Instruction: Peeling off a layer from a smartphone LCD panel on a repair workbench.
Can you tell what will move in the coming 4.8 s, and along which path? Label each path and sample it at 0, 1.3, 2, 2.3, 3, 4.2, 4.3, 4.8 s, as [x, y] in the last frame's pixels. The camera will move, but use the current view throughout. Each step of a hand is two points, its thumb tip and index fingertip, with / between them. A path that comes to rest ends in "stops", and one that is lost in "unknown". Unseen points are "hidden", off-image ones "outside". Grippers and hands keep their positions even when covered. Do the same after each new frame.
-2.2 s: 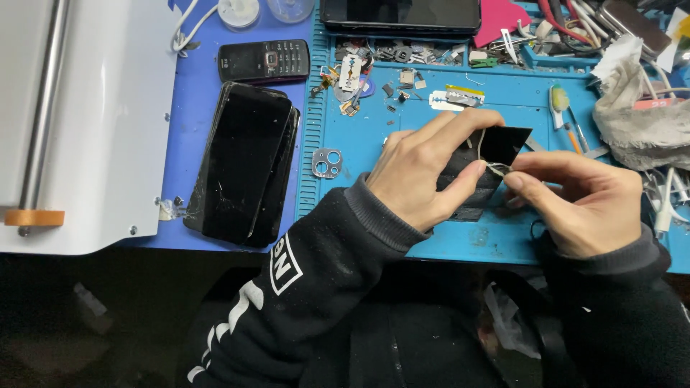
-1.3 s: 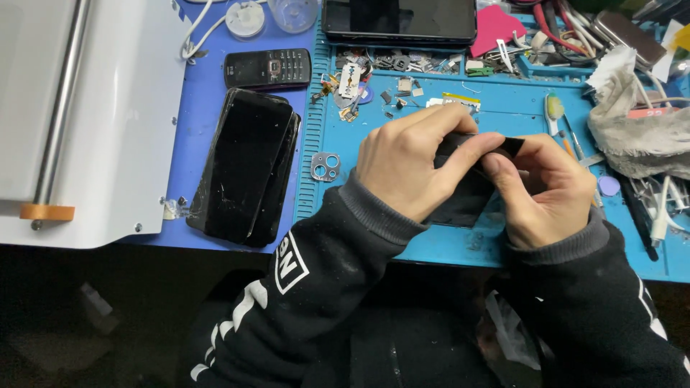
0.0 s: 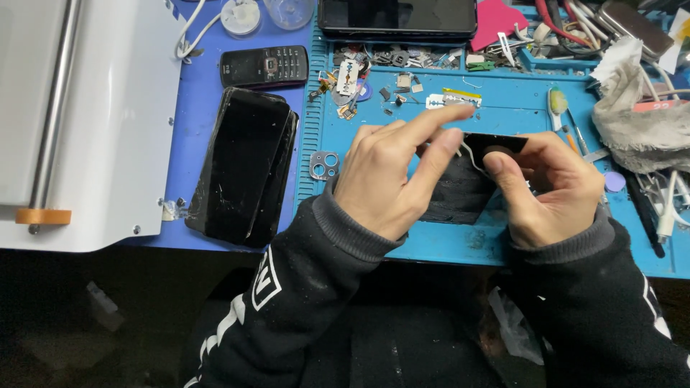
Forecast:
left hand: [458, 143]/[468, 119] [457, 136]/[452, 138] [459, 128]/[460, 127] [477, 136]/[458, 132] [472, 138]/[444, 136] [452, 131]/[444, 113] [465, 134]/[442, 116] [433, 124]/[437, 120]

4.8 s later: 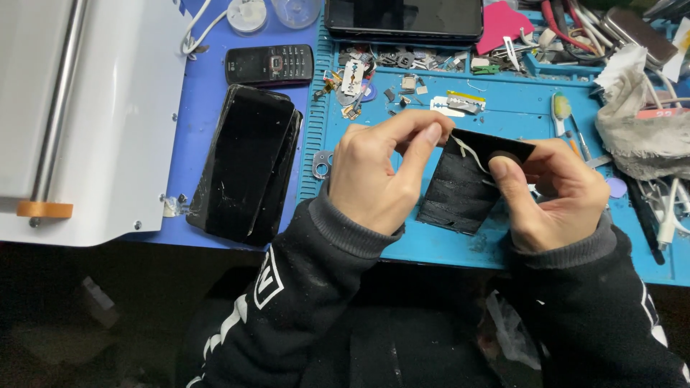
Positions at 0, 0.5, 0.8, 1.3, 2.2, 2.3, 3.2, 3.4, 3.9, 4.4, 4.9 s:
left hand: [439, 127]/[443, 123] [452, 134]/[450, 126] [443, 148]/[448, 126] [454, 140]/[449, 135] [460, 147]/[459, 134] [457, 152]/[460, 134] [448, 165]/[450, 142] [458, 152]/[457, 137] [453, 163]/[460, 148] [455, 162]/[456, 151] [459, 156]/[457, 146]

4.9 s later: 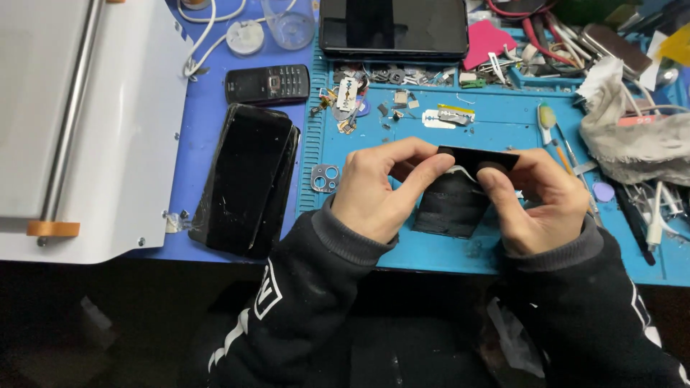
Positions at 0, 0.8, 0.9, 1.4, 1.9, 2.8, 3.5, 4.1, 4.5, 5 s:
left hand: [446, 168]/[444, 158] [447, 181]/[455, 154] [448, 182]/[458, 155] [465, 174]/[448, 168] [459, 185]/[452, 161] [439, 182]/[445, 161] [432, 171]/[436, 161] [434, 197]/[441, 161] [432, 175]/[436, 157] [436, 174]/[439, 157]
right hand: [487, 176]/[493, 165] [472, 171]/[475, 158] [464, 170]/[472, 164] [464, 188]/[475, 169] [468, 181]/[469, 181] [471, 191]/[468, 169] [455, 188]/[466, 174] [454, 178]/[463, 168] [450, 192]/[460, 159] [443, 190]/[456, 160]

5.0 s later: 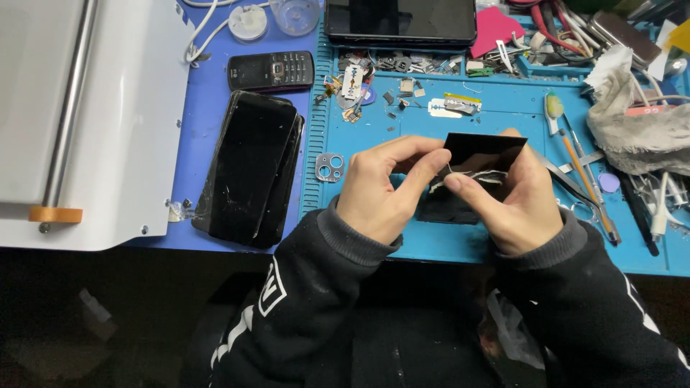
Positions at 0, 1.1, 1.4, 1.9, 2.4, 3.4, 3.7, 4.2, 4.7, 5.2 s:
left hand: [447, 165]/[449, 147] [447, 177]/[455, 143] [453, 162]/[452, 147] [448, 183]/[459, 146] [446, 176]/[459, 142] [439, 189]/[450, 139] [456, 171]/[450, 149] [455, 176]/[449, 151] [457, 176]/[452, 157] [461, 177]/[454, 160]
right hand: [452, 181]/[466, 150] [468, 171]/[472, 142] [463, 181]/[469, 154] [467, 177]/[468, 159] [461, 186]/[472, 150] [462, 175]/[472, 140] [463, 187]/[472, 134] [484, 171]/[480, 157] [493, 159]/[494, 163] [514, 167]/[506, 154]

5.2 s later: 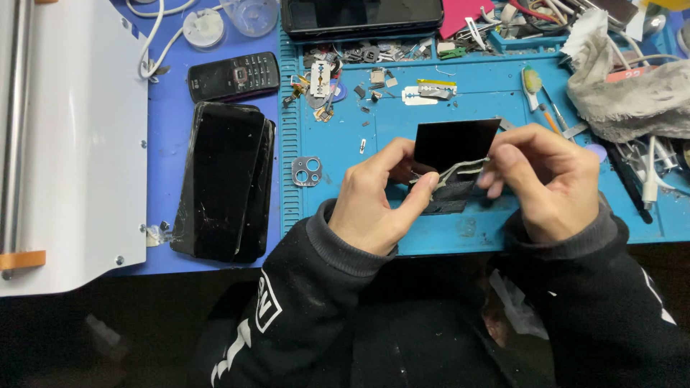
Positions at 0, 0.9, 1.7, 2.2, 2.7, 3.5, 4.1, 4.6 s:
right hand: [492, 160]/[484, 147] [486, 168]/[486, 155] [470, 179]/[468, 163] [473, 176]/[478, 172] [473, 186]/[473, 160] [480, 170]/[482, 163] [483, 172]/[480, 168] [486, 178]/[480, 168]

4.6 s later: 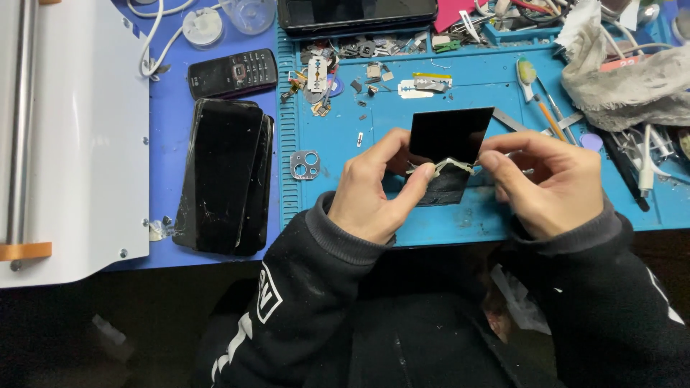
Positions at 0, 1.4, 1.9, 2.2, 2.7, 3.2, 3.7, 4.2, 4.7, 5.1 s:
black smartphone LCD panel: [445, 154] [438, 153] [435, 154] [439, 157] [431, 155] [442, 158] stops
left hand: [431, 171]/[424, 153] [444, 166]/[428, 132] [457, 165]/[430, 127] [457, 175]/[418, 119] [451, 173]/[427, 131] [445, 182]/[416, 126] [448, 183]/[407, 121] [450, 182]/[410, 119] [446, 170]/[427, 136] [435, 183]/[420, 137]
right hand: [484, 164]/[478, 155] [454, 188]/[457, 153] [467, 177]/[469, 156] [466, 193]/[469, 163] [465, 181]/[466, 158] [468, 175]/[469, 165] [468, 172]/[471, 167] [470, 182]/[470, 163] [464, 187]/[465, 163] [469, 181]/[470, 172]

